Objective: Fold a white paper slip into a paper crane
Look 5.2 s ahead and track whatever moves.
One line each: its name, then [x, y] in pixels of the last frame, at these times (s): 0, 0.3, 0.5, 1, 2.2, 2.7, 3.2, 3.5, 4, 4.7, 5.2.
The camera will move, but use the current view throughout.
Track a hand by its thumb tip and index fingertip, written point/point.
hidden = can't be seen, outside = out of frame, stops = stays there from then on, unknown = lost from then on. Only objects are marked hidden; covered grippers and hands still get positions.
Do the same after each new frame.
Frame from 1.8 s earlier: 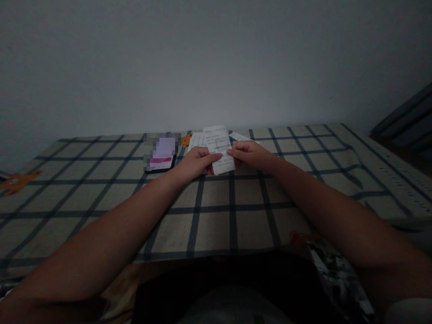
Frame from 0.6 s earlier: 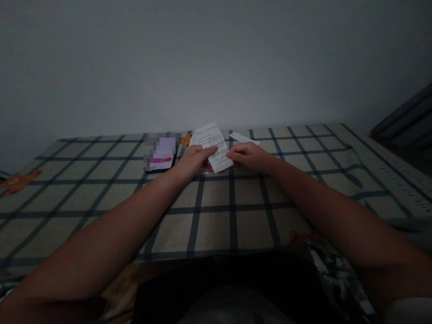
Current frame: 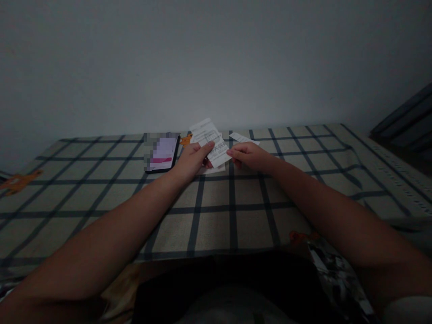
white printed paper slip: [212, 144] [213, 146] [218, 152] [219, 151] [219, 149] [218, 145] [221, 149] [219, 148] [222, 155] [222, 158] [220, 159]
left hand: [216, 143]/[215, 156] [218, 145]/[217, 158] [223, 153]/[221, 161] [224, 152]/[222, 159] [223, 151]/[222, 151] [224, 153]/[223, 146] [214, 136]/[223, 147] [226, 152]/[222, 151] [226, 157]/[223, 155] stops
right hand: [225, 153]/[235, 164] [226, 152]/[237, 164] [226, 153]/[231, 160] [227, 154]/[229, 153] [230, 145]/[229, 140] [227, 157]/[225, 155] [227, 150]/[232, 157] [226, 150]/[230, 151] [228, 149]/[230, 149] [227, 152]/[229, 153] [226, 153]/[227, 154]

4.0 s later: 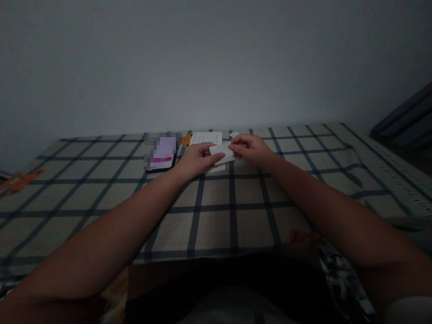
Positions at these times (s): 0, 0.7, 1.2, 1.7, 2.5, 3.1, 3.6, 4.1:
left hand: [226, 156]/[222, 154] [224, 155]/[220, 157] [225, 154]/[220, 157] [222, 152]/[214, 156] [222, 147]/[216, 155] [219, 146]/[215, 156] [219, 152]/[217, 157] [217, 149]/[216, 155]
right hand: [228, 148]/[230, 148] [227, 151]/[229, 152] [226, 152]/[227, 154] [227, 149]/[230, 150] [226, 149]/[231, 153] [226, 148]/[230, 155] [226, 151]/[233, 160] [226, 151]/[233, 158]

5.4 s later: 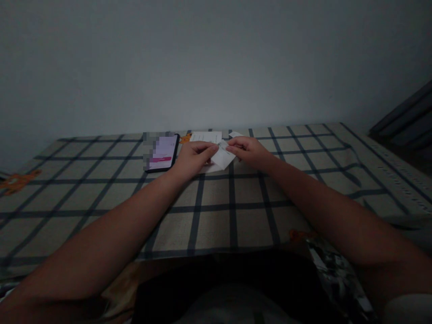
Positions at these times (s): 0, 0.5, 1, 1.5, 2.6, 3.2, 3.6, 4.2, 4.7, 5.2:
white printed paper slip: [223, 156] [224, 160] [224, 164] [224, 165] [221, 163] [221, 163] [221, 161] [224, 157] [223, 157] [216, 153]
left hand: [220, 149]/[220, 152] [224, 152]/[221, 156] [223, 156]/[222, 159] [225, 154]/[223, 156] [223, 152]/[218, 153] [222, 151]/[214, 153] [222, 151]/[213, 152] [219, 149]/[219, 148] [219, 149]/[216, 149] [215, 146]/[208, 148]
right hand: [225, 149]/[226, 152] [227, 153]/[227, 144] [225, 155]/[229, 159] [225, 157]/[230, 161] [224, 155]/[237, 161] [225, 155]/[238, 161] [226, 152]/[239, 159] [230, 147]/[239, 157] [229, 146]/[235, 157] [228, 149]/[231, 157]

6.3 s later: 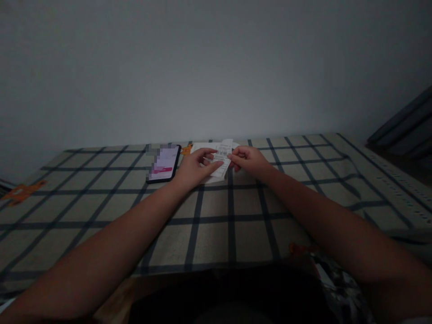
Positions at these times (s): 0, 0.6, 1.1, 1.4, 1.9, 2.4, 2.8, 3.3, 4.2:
white printed paper slip: [223, 158] [221, 154] [221, 153] [218, 156] [218, 149] [221, 146] [224, 147] [216, 147] [218, 147]
left hand: [223, 164]/[217, 153] [226, 171]/[218, 145] [212, 156]/[214, 147] [214, 157]/[214, 150] [210, 152]/[212, 147] [207, 149]/[218, 153] [216, 150]/[220, 151] stops
right hand: [227, 157]/[231, 162] [225, 157]/[227, 160] [231, 150]/[230, 154] [230, 155]/[229, 157] [236, 148]/[237, 143] [230, 150]/[232, 155] [231, 149]/[233, 153] [230, 153]/[234, 146] [225, 156]/[232, 164]

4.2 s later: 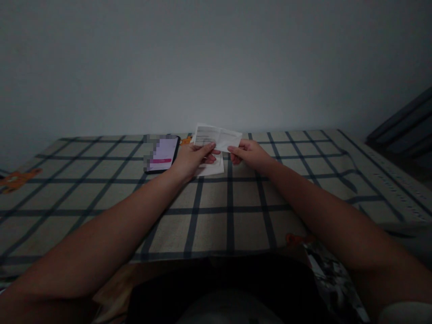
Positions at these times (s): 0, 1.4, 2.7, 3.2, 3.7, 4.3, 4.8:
white printed paper slip: [218, 139] [220, 137] [218, 140] [219, 143] [221, 146] [222, 151] [221, 143]
left hand: [218, 143]/[215, 150] [220, 147]/[216, 152] [221, 156]/[217, 157] [222, 156]/[219, 154] unknown
right hand: [225, 148]/[232, 156] [225, 149]/[232, 156] [225, 151]/[230, 151] [224, 155]/[228, 157] [225, 159]/[225, 158] [227, 163]/[227, 161] [228, 149]/[230, 150]

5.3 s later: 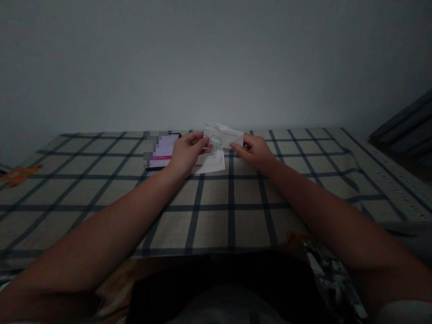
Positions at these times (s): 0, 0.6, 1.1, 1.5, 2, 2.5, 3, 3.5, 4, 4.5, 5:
white printed paper slip: [223, 137] [225, 145] [225, 147] [226, 151] [230, 160] [230, 163] [229, 169] [232, 169] stops
left hand: [211, 139]/[209, 136] [218, 144]/[219, 150] [226, 155]/[227, 146] [225, 155]/[227, 145] [228, 161]/[231, 149] [227, 154]/[228, 153] [223, 162]/[224, 162] [225, 164]/[224, 165] stops
right hand: [231, 145]/[236, 150] [226, 152]/[240, 155] [227, 152]/[239, 154] [238, 134]/[240, 143] [231, 153]/[225, 148] [229, 154]/[226, 149] [225, 160]/[224, 157] [225, 160]/[230, 162] [224, 164]/[229, 165] [227, 171]/[227, 170] [227, 174]/[226, 173]

